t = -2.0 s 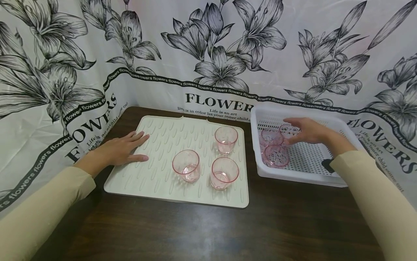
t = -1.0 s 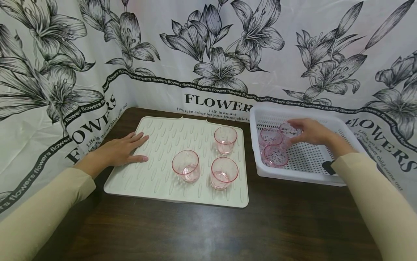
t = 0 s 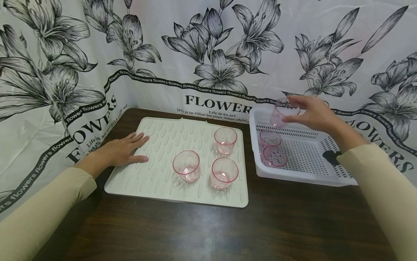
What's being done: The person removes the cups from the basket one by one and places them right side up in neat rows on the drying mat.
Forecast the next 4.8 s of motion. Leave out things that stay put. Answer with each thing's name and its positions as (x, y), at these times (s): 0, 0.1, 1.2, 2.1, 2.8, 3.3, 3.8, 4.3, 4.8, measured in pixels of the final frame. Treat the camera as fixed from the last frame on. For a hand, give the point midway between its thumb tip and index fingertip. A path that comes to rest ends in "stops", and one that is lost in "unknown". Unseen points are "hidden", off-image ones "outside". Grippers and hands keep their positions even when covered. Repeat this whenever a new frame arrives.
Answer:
clear pink cup: (284, 113) (282, 111) (225, 109) (196, 130) (191, 135) stops
right hand: (281, 108) (279, 107) (220, 103) (189, 124) (184, 131) (185, 131) (189, 123) (225, 109) (256, 130)

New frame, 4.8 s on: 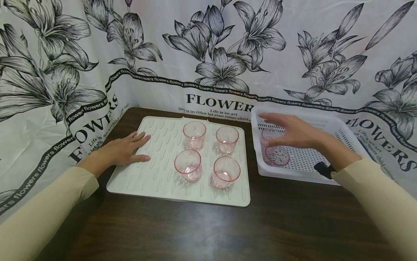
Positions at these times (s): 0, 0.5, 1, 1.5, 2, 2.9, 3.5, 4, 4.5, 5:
clear pink cup: (277, 156) (277, 156) (277, 156) (276, 156) (276, 156) (286, 140) (261, 124) (232, 123) (200, 126) (175, 133)
right hand: (258, 129) (273, 144) (279, 154) (273, 155) (272, 155) (285, 136) (261, 120) (229, 118) (195, 122) (168, 129)

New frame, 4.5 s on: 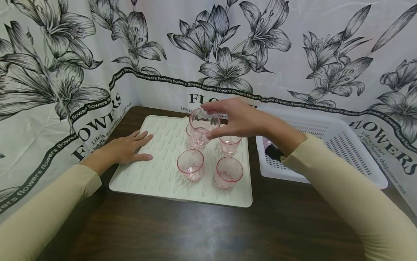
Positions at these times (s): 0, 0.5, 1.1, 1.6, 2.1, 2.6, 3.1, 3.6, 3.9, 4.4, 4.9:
clear pink cup: (204, 126) (178, 133) (164, 148) (163, 157) stops
right hand: (199, 121) (172, 128) (156, 144) (155, 152) (155, 152) (171, 136) (222, 119) (256, 122) (265, 127) (270, 133) (269, 135)

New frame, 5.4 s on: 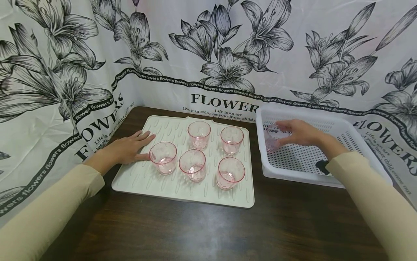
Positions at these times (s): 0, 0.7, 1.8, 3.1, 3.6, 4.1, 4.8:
clear pink cup: (276, 138) (284, 119) (242, 107) (173, 121) (170, 128) stops
right hand: (272, 133) (282, 113) (238, 98) (166, 115) (161, 123) (164, 124) (166, 121)

